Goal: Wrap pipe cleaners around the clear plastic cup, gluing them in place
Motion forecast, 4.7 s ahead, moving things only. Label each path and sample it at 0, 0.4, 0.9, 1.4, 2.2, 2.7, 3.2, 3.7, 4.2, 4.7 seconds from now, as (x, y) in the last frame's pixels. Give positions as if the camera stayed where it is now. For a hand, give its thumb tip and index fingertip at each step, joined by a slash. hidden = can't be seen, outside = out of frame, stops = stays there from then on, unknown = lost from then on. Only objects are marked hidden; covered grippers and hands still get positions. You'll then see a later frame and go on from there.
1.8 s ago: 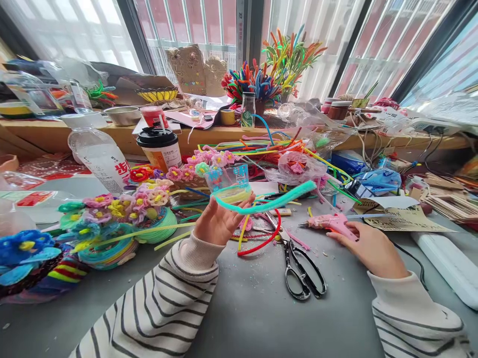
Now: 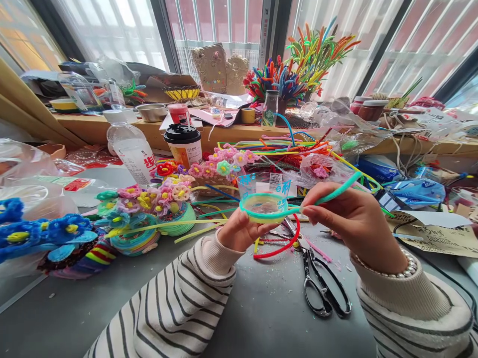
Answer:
teal pipe cleaner: (291, 211) (287, 219) (279, 213) (275, 206) (269, 205) stops
left hand: (247, 212)/(268, 195) (240, 214)/(274, 204) (240, 204)/(277, 201) (237, 191)/(277, 198) (235, 194)/(274, 205) (243, 192)/(282, 217) (246, 190)/(268, 194) (266, 207)/(270, 195) (259, 202)/(266, 197) (259, 201)/(266, 198)
right hand: (304, 214)/(306, 211) (301, 219)/(305, 218) (293, 214)/(298, 215) (291, 206)/(296, 208) (294, 205)/(298, 210) (295, 219)/(299, 221) (291, 213)/(292, 212) (290, 215)/(294, 216) stops

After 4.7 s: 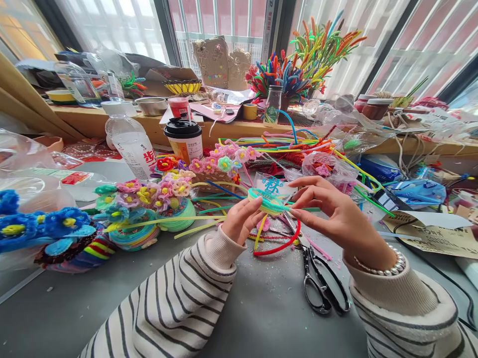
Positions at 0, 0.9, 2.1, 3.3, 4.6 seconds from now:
clear plastic cup: (270, 194) (253, 181) (256, 188) stops
teal pipe cleaner: (270, 202) (253, 183) stops
pink hot glue gun: hidden (355, 233) (304, 178) stops
left hand: (261, 198)/(267, 195) (239, 184)/(251, 182) (245, 190)/(255, 193) stops
right hand: (293, 213)/(297, 215) (348, 240)/(365, 254) (295, 193)/(314, 178) (292, 194)/(310, 185) (297, 192)/(313, 185)

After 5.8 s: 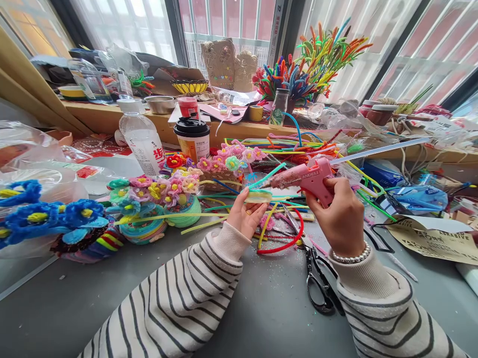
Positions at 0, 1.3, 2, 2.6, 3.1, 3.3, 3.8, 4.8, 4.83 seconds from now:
pink hot glue gun: (312, 178) (316, 176) (320, 174) (326, 173) stops
right hand: (309, 192)/(322, 185) (311, 190)/(326, 184) (315, 189)/(331, 182) (315, 187)/(328, 184) (314, 189)/(326, 183) (315, 188)/(327, 183) (317, 188)/(328, 181) stops

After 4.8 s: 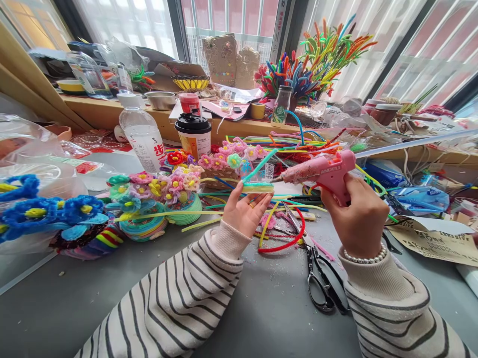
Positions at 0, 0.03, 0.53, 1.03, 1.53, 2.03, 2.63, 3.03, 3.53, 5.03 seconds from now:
clear plastic cup: (258, 178) (258, 178) (257, 177) (260, 178) (262, 177) (261, 178) (261, 179) (269, 185) (268, 185) (279, 194)
teal pipe cleaner: (254, 176) (254, 176) (253, 175) (253, 175) (251, 177) (251, 179) (253, 183) (278, 190) (278, 196) (279, 206)
pink hot glue gun: (329, 171) (329, 171) (329, 171) (347, 181) (372, 223) (379, 237) (379, 237) hidden hidden hidden
left hand: (242, 183)/(257, 187) (242, 183)/(257, 187) (242, 182)/(259, 186) (242, 182)/(264, 184) (242, 182)/(269, 186) (241, 182)/(269, 187) (241, 181)/(269, 187) (256, 187)/(264, 185) (259, 190)/(264, 189) (258, 192)/(280, 186)
right hand: (323, 186)/(331, 181) (323, 186)/(331, 181) (325, 187)/(332, 178) (339, 192)/(345, 201) (362, 229)/(375, 239) (298, 204)/(294, 197) (279, 230)/(281, 236) (326, 199)/(319, 177) (310, 203)/(310, 202) (309, 213)/(309, 217)

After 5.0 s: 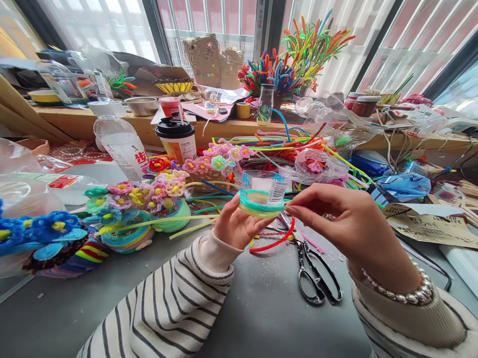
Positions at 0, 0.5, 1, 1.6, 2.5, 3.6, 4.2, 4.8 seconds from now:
left hand: (240, 194)/(264, 185) (242, 191)/(271, 194) (245, 192)/(277, 205) (245, 187)/(260, 186) (269, 212)/(263, 191) (250, 202)/(261, 180) (249, 200)/(259, 180) (249, 197)/(266, 190)
right hand: (289, 211)/(290, 215) (285, 210)/(293, 168) (282, 217)/(287, 199) (275, 216)/(286, 204) (279, 219)/(289, 200) (276, 224)/(287, 211) (274, 226)/(286, 213) (275, 221)/(279, 211)

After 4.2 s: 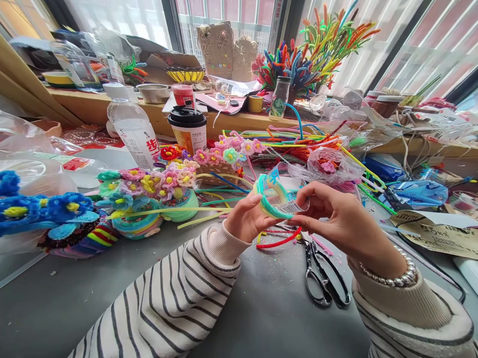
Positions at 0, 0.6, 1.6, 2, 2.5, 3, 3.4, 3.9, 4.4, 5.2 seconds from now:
teal pipe cleaner: (272, 207) (273, 204) (278, 208) (278, 208) (278, 208) (278, 208) (279, 205) (281, 200) (276, 200) (282, 202)
left hand: (262, 195)/(272, 176) (262, 192)/(277, 186) (268, 196)/(283, 195) (271, 197)/(283, 192) (271, 198)/(282, 193) (270, 198)/(282, 193) (270, 192)/(284, 195) (287, 211)/(281, 194) (286, 207)/(278, 194) (273, 196)/(282, 190)
right hand: (288, 223)/(300, 210) (288, 218)/(292, 208) (290, 219)/(296, 216) (290, 218)/(296, 217) (291, 217)/(299, 218) (290, 218)/(298, 218) (290, 214)/(300, 215) (288, 219)/(292, 213) (286, 218)/(288, 212) (299, 195)/(295, 196)

